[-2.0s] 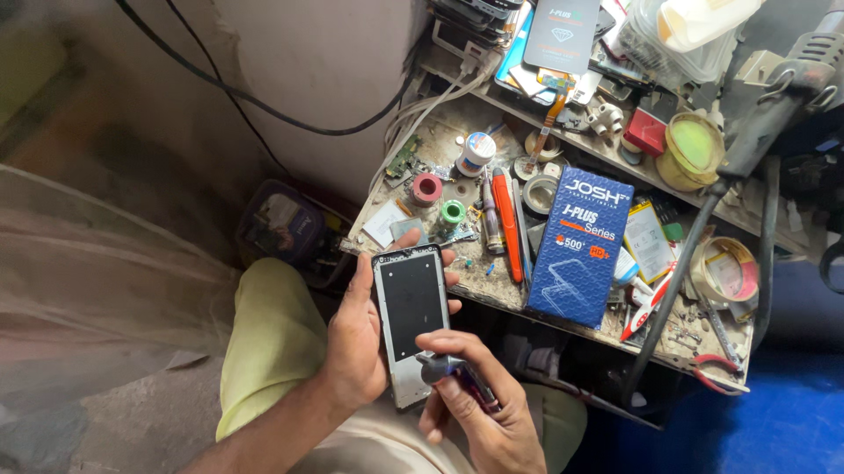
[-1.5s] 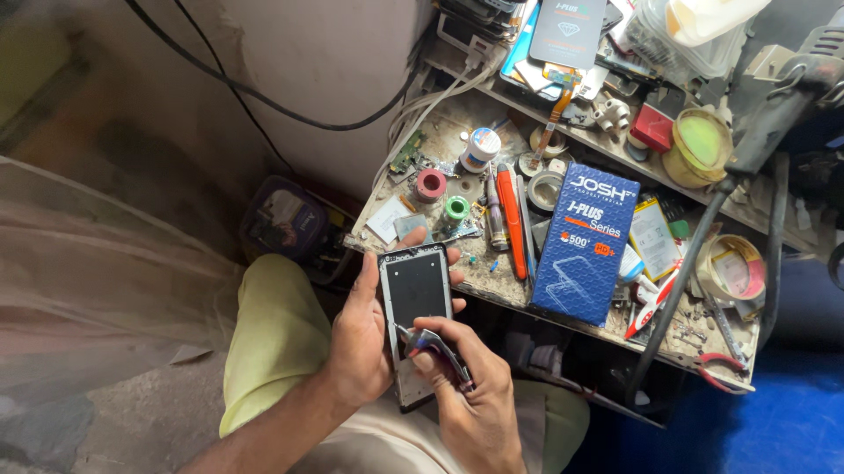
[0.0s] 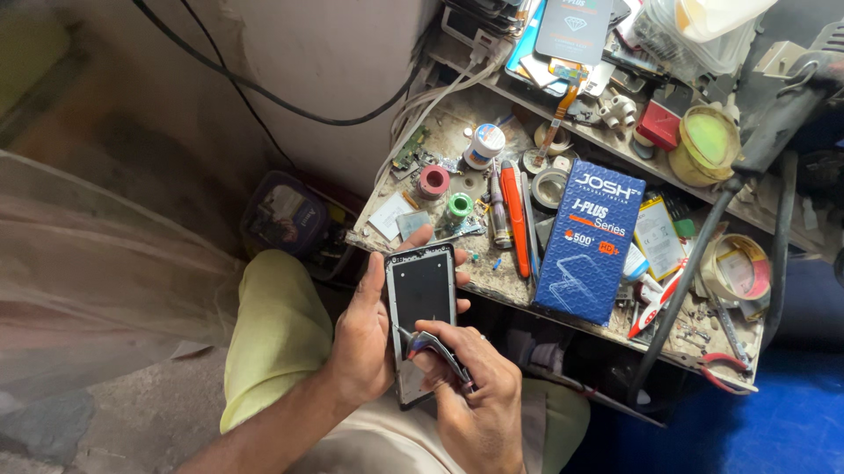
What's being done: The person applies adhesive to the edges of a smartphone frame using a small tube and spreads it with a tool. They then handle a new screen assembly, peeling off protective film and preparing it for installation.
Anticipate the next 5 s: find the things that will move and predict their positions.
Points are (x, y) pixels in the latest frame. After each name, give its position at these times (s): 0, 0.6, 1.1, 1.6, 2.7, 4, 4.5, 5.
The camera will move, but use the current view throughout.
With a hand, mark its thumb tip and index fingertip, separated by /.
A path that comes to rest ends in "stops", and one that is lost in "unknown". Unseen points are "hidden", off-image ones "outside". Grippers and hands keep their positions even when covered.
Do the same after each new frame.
smartphone frame: (423, 324) (424, 325) (427, 327) (426, 328) (424, 321) (422, 308) stops
small adhesive tube: (439, 355) (439, 359) (439, 355) (439, 358) (436, 369) (439, 395) (440, 403) (438, 411)
left hand: (368, 253)/(431, 228) (368, 252)/(432, 228) (374, 255)/(437, 231) (374, 254)/(436, 231) (369, 248)/(434, 223) (369, 239)/(427, 213) stops
right hand: (415, 359)/(420, 325) (415, 364)/(418, 330) (416, 360)/(420, 325) (417, 365)/(419, 331) (423, 376)/(417, 344) (420, 401)/(416, 372) (422, 410)/(419, 381) (424, 418)/(418, 388)

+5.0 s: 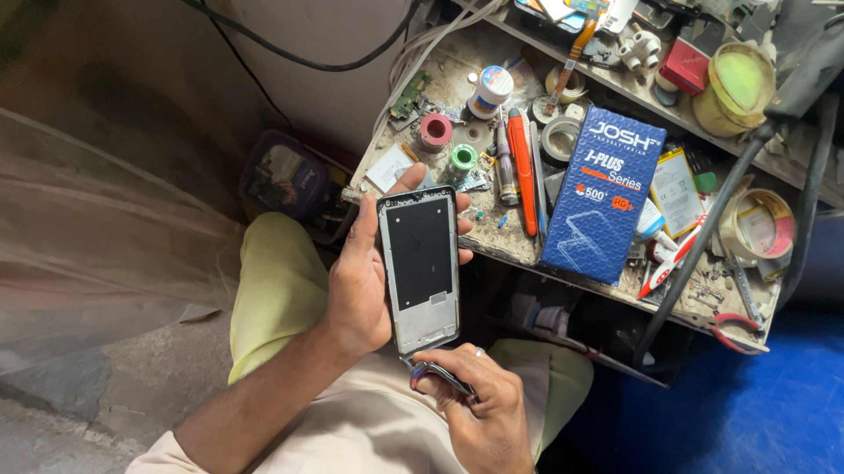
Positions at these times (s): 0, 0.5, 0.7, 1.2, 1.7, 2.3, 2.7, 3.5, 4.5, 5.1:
smartphone frame: (421, 270) (413, 266) (411, 262) (421, 331) (436, 342) (457, 344) (452, 343) stops
small adhesive tube: (439, 377) (472, 388) (476, 377) (520, 337) (526, 314) (525, 329) (483, 312) (469, 303) stops
left hand: (361, 197)/(425, 166) (344, 195)/(408, 161) (330, 202)/(391, 156) (293, 278)/(379, 277) (393, 290)/(422, 331) (424, 290)/(491, 312) (419, 294)/(475, 306) (415, 300)/(471, 316) stops
right hand: (424, 383)/(418, 354) (452, 388)/(450, 360) (474, 380)/(468, 353) (522, 343)/(503, 320) (530, 311)/(510, 293) (506, 317)/(508, 292) (463, 305)/(472, 277) (453, 300)/(459, 274) stops

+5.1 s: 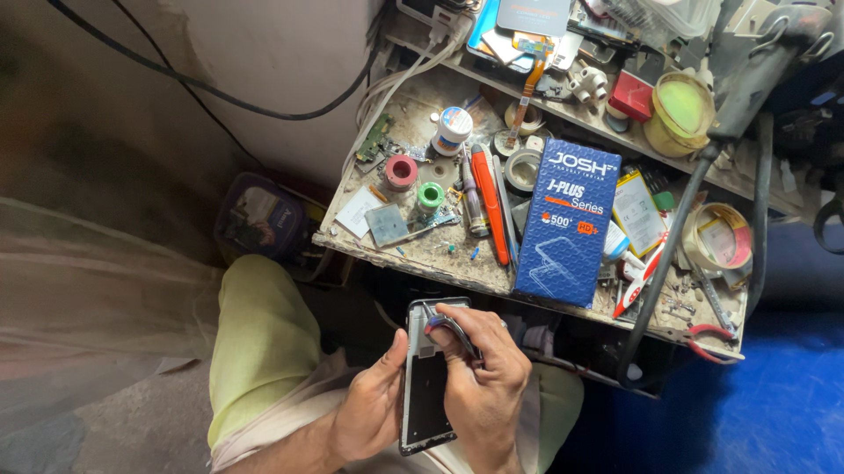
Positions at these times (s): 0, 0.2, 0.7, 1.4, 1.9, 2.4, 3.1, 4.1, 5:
smartphone frame: (433, 377) (432, 375) (432, 375) (431, 375) (432, 375) (432, 375) (432, 375) (430, 374) (361, 336)
small adhesive tube: (452, 333) (456, 332) (458, 332) (471, 333) (476, 331) (479, 332) (483, 331) (494, 337) (545, 320)
left hand: (397, 335)/(452, 345) (396, 333)/(452, 343) (395, 335)/(450, 346) (394, 334)/(453, 345) (393, 335)/(451, 347) (394, 337)/(450, 348) (393, 334)/(454, 347) (391, 328)/(464, 335) (297, 292)/(394, 271)
right hand: (437, 330)/(441, 305) (442, 329)/(445, 305) (442, 327)/(448, 304) (451, 327)/(458, 305) (456, 326)/(465, 304) (461, 328)/(470, 306) (464, 326)/(472, 304) (473, 332)/(480, 310) (550, 333)/(546, 313)

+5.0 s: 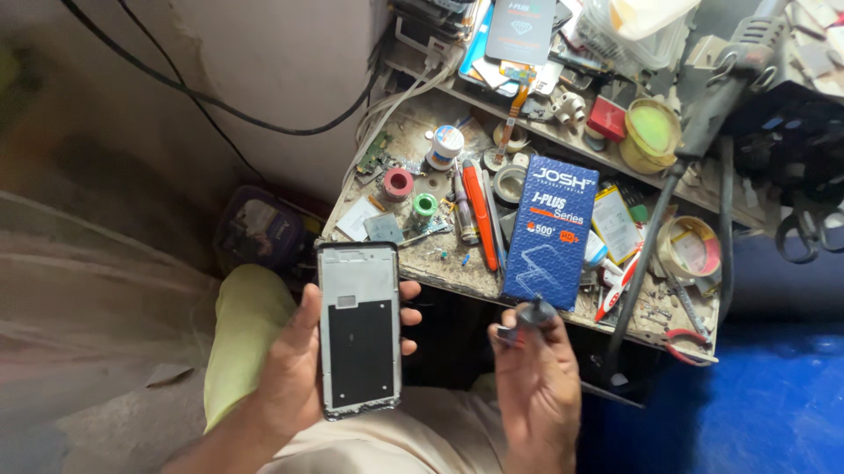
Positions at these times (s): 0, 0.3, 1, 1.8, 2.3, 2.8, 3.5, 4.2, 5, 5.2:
smartphone frame: (359, 329) (358, 354) (225, 329) (244, 325) (258, 315) (257, 316) (227, 353) (225, 359) (219, 360) (206, 368)
small adhesive tube: (530, 320) (440, 290) (285, 261) (309, 261) (322, 261) (314, 271) (280, 326) (279, 336) (275, 336) (263, 344)
blue JOSH screen box: (550, 232) (550, 232) (547, 232) (620, 219) (624, 221) (552, 252) stops
left hand: (302, 286)/(390, 271) (304, 337)/(400, 308) (132, 333)/(262, 273) (147, 326)/(281, 273) (168, 323)/(295, 280) (158, 327)/(280, 280) (156, 351)/(273, 316) (147, 369)/(263, 344) (123, 375)/(254, 336) (123, 372)/(252, 335)
right hand: (534, 332)/(531, 314) (453, 298)/(452, 287) (520, 271)/(527, 262) (621, 277)/(638, 259) (635, 276)/(687, 268) (452, 350)/(453, 343) (424, 296)/(446, 297) (476, 244)/(490, 249) (412, 289)/(420, 290) (370, 300)/(377, 301)

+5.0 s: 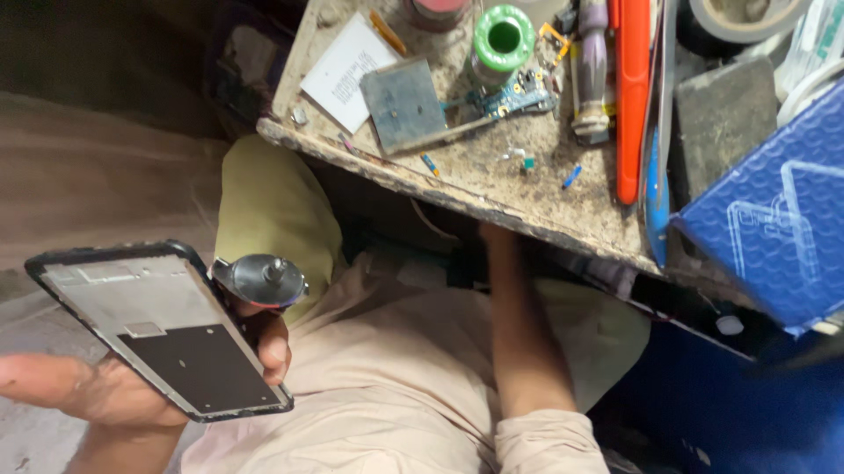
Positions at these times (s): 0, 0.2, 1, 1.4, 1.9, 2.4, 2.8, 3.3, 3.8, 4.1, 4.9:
smartphone frame: (162, 330) (145, 341) (162, 355) (170, 333) (167, 340) (159, 342) (123, 334) (105, 352) (91, 358) (92, 359) (114, 312)
small adhesive tube: (260, 284) (243, 294) (261, 308) (264, 288) (262, 290) (250, 292) (202, 280) (123, 269) (88, 254) (98, 257) (171, 253)
bin lined with black plastic bag: (448, 230) hidden hidden hidden hidden hidden (381, 235) (342, 240) (307, 278) (364, 251) hidden
left hand: outside/(218, 290) outside/(220, 284) (23, 342)/(222, 279) (5, 352)/(226, 291) (4, 361)/(241, 297) outside/(214, 290) outside/(194, 302) (38, 351)/(146, 301) (39, 295)/(82, 282) (49, 312)/(107, 303) outside/(160, 304)
right hand: (478, 180)/(489, 181) (422, 191)/(431, 191) (401, 238)/(404, 238) (425, 269)/(428, 272) (431, 252)/(445, 270) (455, 201)/(475, 193) (384, 223)/(393, 217) (338, 290)/(346, 265) (319, 342)/(302, 281) (380, 304)/(380, 287) (458, 252)/(516, 245)

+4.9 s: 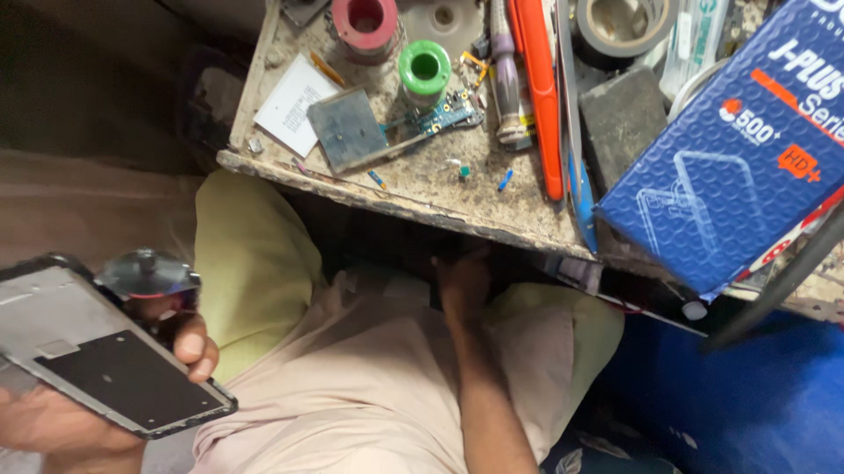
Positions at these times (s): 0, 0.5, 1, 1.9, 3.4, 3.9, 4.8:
smartphone frame: (95, 349) (108, 372) (119, 368) (59, 461) (167, 448) outside outside
small adhesive tube: (148, 286) (195, 309) (211, 306) (209, 348) (305, 369) (310, 392) (312, 399)
small grey tube cap: hidden hidden hidden (424, 365) (487, 361) (438, 348) (434, 351)
left hand: outside/(141, 337) outside/(181, 311) outside/(166, 295) outside/(179, 341) outside/(296, 353) outside/(282, 339) outside/(282, 346)
right hand: (436, 255)/(491, 243) (374, 274)/(381, 261) (380, 254)/(392, 232) (444, 366)/(425, 341) (502, 380)/(470, 343) (459, 360)/(429, 329) (456, 356)/(427, 335)

